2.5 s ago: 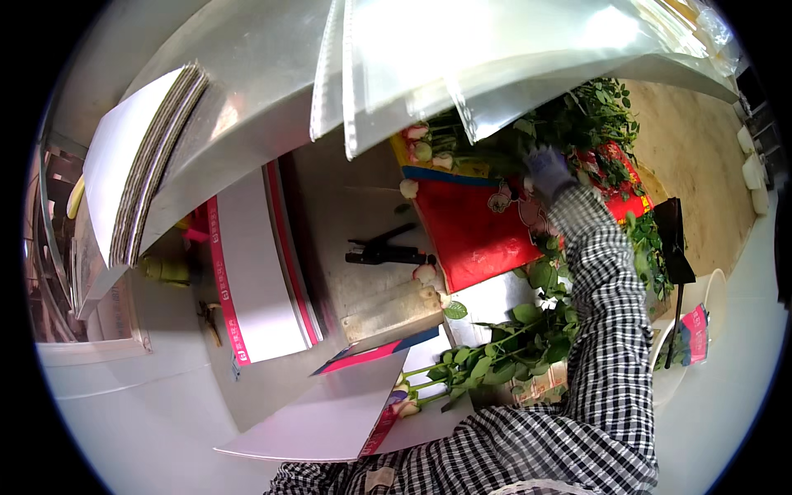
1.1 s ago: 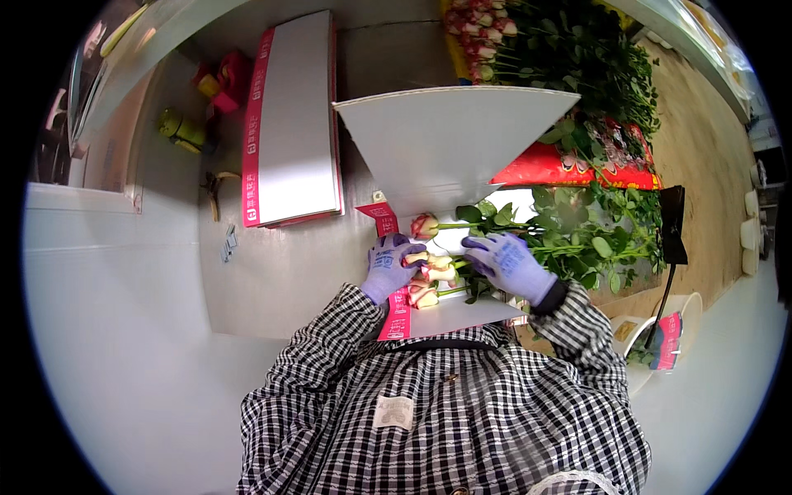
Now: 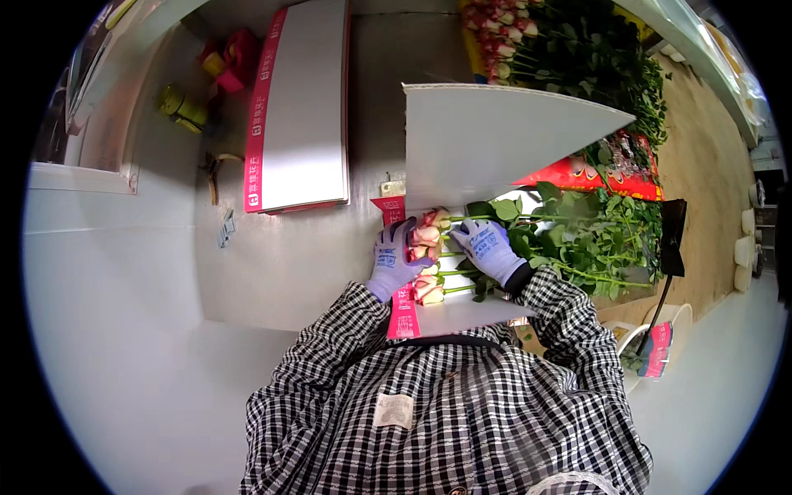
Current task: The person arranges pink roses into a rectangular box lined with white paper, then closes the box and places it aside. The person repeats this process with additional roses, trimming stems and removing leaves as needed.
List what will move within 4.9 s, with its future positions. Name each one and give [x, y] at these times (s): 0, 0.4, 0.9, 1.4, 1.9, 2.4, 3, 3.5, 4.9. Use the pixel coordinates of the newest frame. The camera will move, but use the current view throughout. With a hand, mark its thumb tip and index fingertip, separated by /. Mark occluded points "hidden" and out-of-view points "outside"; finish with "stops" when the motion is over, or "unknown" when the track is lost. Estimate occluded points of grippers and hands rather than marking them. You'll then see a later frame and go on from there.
pink and blue cardboard bouquet sleeve: [452, 192] [452, 192] [452, 192] [452, 192] [452, 192] [463, 205] [421, 300] stops
bouquet of pink roses: [544, 241] [548, 244] [556, 245] [559, 238] [552, 240] [574, 244] stops
small bunch of pink roses: hidden hidden hidden hidden hidden hidden [602, 88] [610, 148] [494, 242]
white folded divider card: hidden hidden hidden hidden hidden [457, 255] [453, 289] [452, 287] [489, 321]
left hand: [426, 258]/[415, 225] [428, 259]/[422, 233] [440, 248]/[427, 232] [442, 244]/[422, 226] [424, 242]/[415, 216] [402, 228]/[403, 215] [430, 300]/[446, 264] [434, 302]/[447, 267] [438, 268]/[441, 263]
right hand: [462, 249]/[453, 236] [463, 248]/[455, 238] [462, 234]/[455, 217] [460, 226]/[452, 215] [471, 200]/[478, 185] [479, 297]/[494, 288] [567, 96]/[573, 78] [601, 107]/[596, 87] [485, 283]/[482, 254]

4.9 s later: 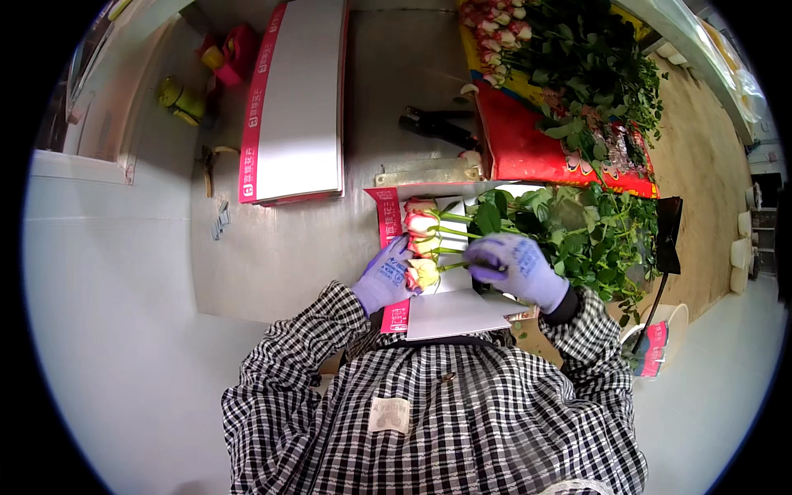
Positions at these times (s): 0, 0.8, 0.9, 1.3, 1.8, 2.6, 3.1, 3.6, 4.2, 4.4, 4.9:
small bunch of pink roses: [483, 238] [486, 249] [486, 246] [490, 244] [489, 247] [491, 250] [497, 248] [514, 271] [517, 260] [503, 242] [504, 225]
single pink rose: hidden hidden hidden hidden hidden hidden hidden [580, 96] [680, 217] [622, 259] [479, 256]
left hand: [423, 264]/[426, 259] [420, 270]/[427, 256] [427, 284]/[431, 265] [438, 292]/[448, 247] [445, 269]/[440, 257] [450, 280]/[442, 263] [454, 276]/[447, 243] [451, 270]/[441, 260] [450, 264]/[441, 250] [447, 260]/[440, 244] [446, 263]/[431, 242]
right hand: [475, 278]/[471, 248] [470, 294]/[464, 276] [485, 283]/[476, 267] [471, 276]/[473, 263] [467, 289]/[463, 281] [480, 262]/[480, 241] [482, 266]/[478, 257] [563, 118]/[568, 107] [707, 206]/[708, 184] [651, 262]/[642, 235] [477, 258]/[471, 237]

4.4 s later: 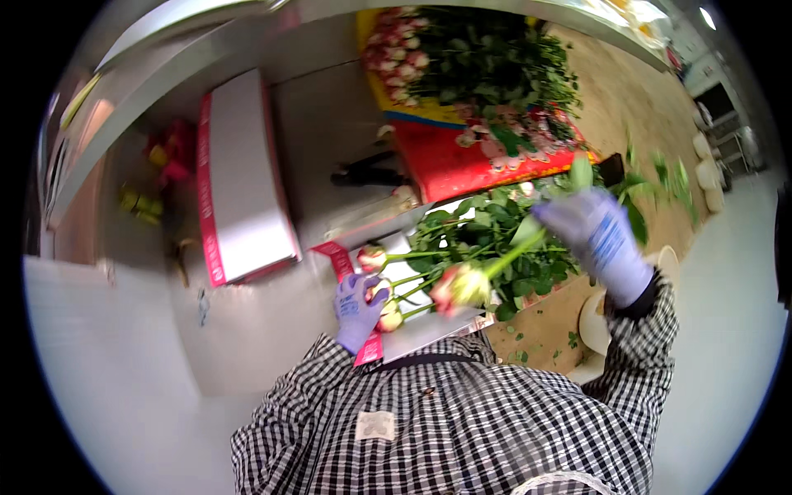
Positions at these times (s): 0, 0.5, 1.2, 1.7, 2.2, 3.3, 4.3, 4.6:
small bunch of pink roses: [433, 266] [431, 251] [422, 290] [425, 287] [432, 290] [435, 287] [427, 273] [433, 266]
single pink rose: [526, 245] [414, 284] [399, 275] [401, 278] [407, 276] [406, 270] [411, 268] [418, 264]
white folded divider card: [421, 330] [421, 330] [421, 330] [421, 330] [421, 330] [421, 330] [421, 330] [431, 344]
left hand: [387, 295]/[377, 283] [388, 299]/[370, 284] [393, 291]/[372, 272] [395, 288]/[376, 280] [401, 287]/[384, 278] [399, 281]/[380, 256] [401, 285]/[382, 254] [406, 290]/[387, 253]
right hand: [559, 237]/[537, 217] [410, 286]/[400, 270] [415, 278]/[400, 268] [412, 263]/[405, 249] [414, 258]/[410, 245] [418, 253]/[405, 246] [425, 321]/[416, 290] [436, 325]/[424, 293]

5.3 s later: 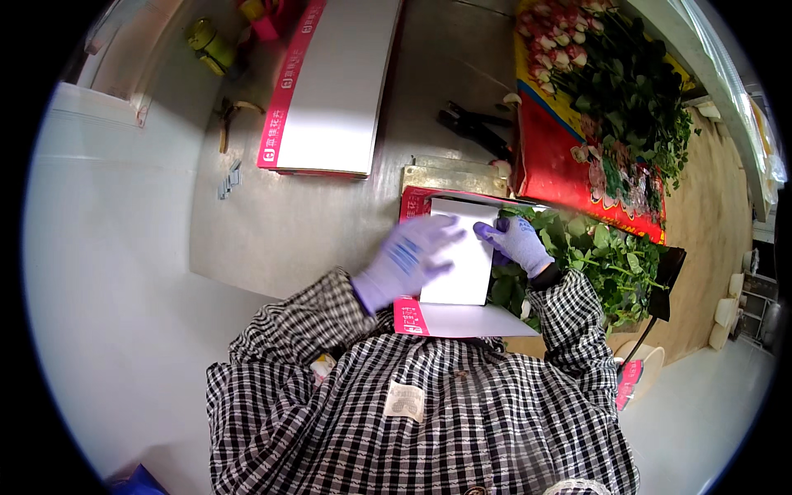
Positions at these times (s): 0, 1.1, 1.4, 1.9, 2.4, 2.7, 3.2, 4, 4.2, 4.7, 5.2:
pink and blue cardboard bouquet sleeve: [445, 316] [451, 272] [453, 245] [449, 248] [447, 249] [444, 249] [467, 255] [451, 257] [489, 260] [498, 289] [550, 278]
bouquet of pink roses: [575, 260] [575, 260] [575, 260] [575, 260] [575, 260] [575, 260] [575, 260] [587, 272] [635, 300] [679, 316] [657, 296]
black plier stapler: [475, 129] [475, 129] [475, 129] [558, 137] [529, 248] [517, 248] [402, 289] [401, 377] [492, 386] [556, 366] [604, 345]
left hand: [437, 258]/[447, 232] [474, 253]/[468, 211] [467, 293]/[454, 245] [468, 297]/[471, 259] [455, 295]/[465, 259] [453, 291]/[462, 257] [446, 248]/[454, 237] [397, 251]/[389, 260] [449, 270]/[445, 274] [440, 328]/[418, 289] [511, 285]/[505, 280]
right hand: [477, 229]/[498, 241] [459, 237]/[467, 221] [476, 172]/[481, 151] [554, 157]/[535, 145] [554, 266]/[542, 233] [539, 263]/[538, 237] [382, 319]/[391, 285] [376, 393]/[403, 375] [472, 385]/[484, 382] [519, 328]/[513, 313] [602, 349]/[600, 339]

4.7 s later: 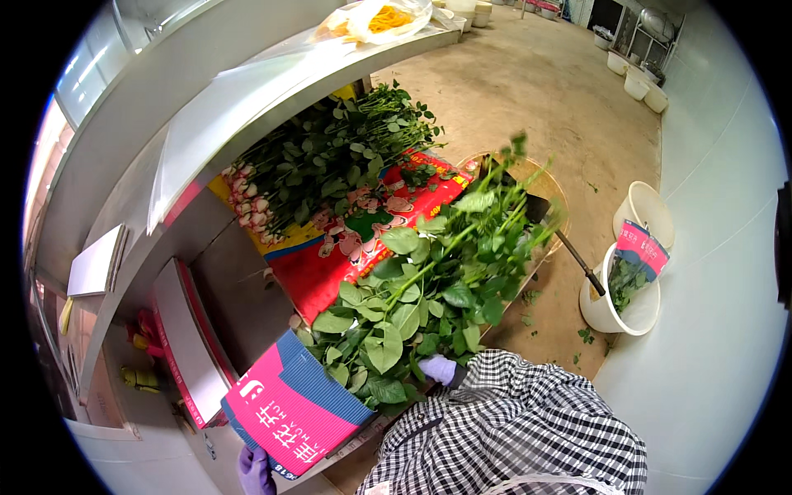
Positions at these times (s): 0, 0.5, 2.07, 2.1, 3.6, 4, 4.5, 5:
pink and blue cardboard bouquet sleeve: [295, 405] [399, 326] [402, 329] [400, 329] [391, 309] [416, 337] [409, 319] [448, 260]
bouquet of pink roses: [421, 291] [487, 235] [477, 254] [479, 258] [468, 239] [474, 213] [492, 200] [543, 199]
black plier stapler: [474, 373] [512, 305] [427, 265] [427, 261] [496, 313] [266, 307] stops
black long-handled stem cutter blade: [540, 213] [540, 213] [540, 213] [540, 213] [540, 213] [540, 213] [540, 213] [568, 225]
left hand: [258, 446]/[256, 433] [367, 366]/[367, 364] [413, 291]/[401, 285] [407, 289]/[392, 279] [439, 332]/[453, 328] [433, 338]/[410, 317] [415, 322]/[391, 299] [548, 194]/[515, 171]
right hand: [424, 374]/[412, 368] [509, 315]/[501, 309] [455, 243]/[431, 244] [453, 245]/[429, 241] [512, 324]/[497, 319] [279, 320]/[277, 291] [373, 283]/[363, 269] [576, 221]/[567, 221]

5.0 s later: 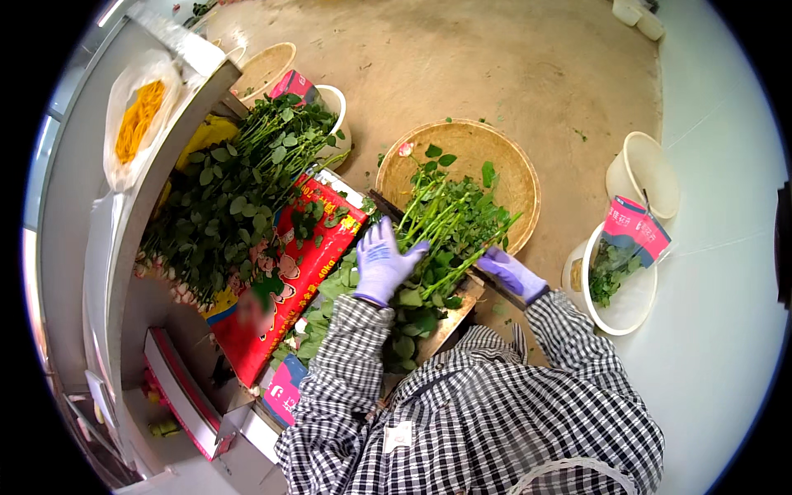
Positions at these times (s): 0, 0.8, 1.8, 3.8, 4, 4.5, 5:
pink and blue cardboard bouquet sleeve: [287, 390] [300, 382] [291, 391] [283, 429] [280, 413] [279, 416] [273, 423]
bouquet of pink roses: [402, 278] [375, 281] [362, 284] [344, 327] [339, 327] [334, 336] [344, 339]
black long-handled stem cutter blade: [470, 272] [450, 255] [443, 253] [393, 249] [463, 243] [437, 257] [437, 257]
left hand: [427, 248]/[383, 218] [427, 269]/[395, 232] [418, 259]/[397, 236] [398, 261]/[397, 261] [407, 270]/[396, 257] [399, 281]/[390, 266] [418, 289]/[407, 275]
right hand: [483, 265]/[477, 255] [455, 247]/[463, 252] [529, 308]/[539, 293] [669, 308]/[649, 260] [559, 351]/[566, 339] [334, 212]/[319, 188] [146, 121]/[153, 110]

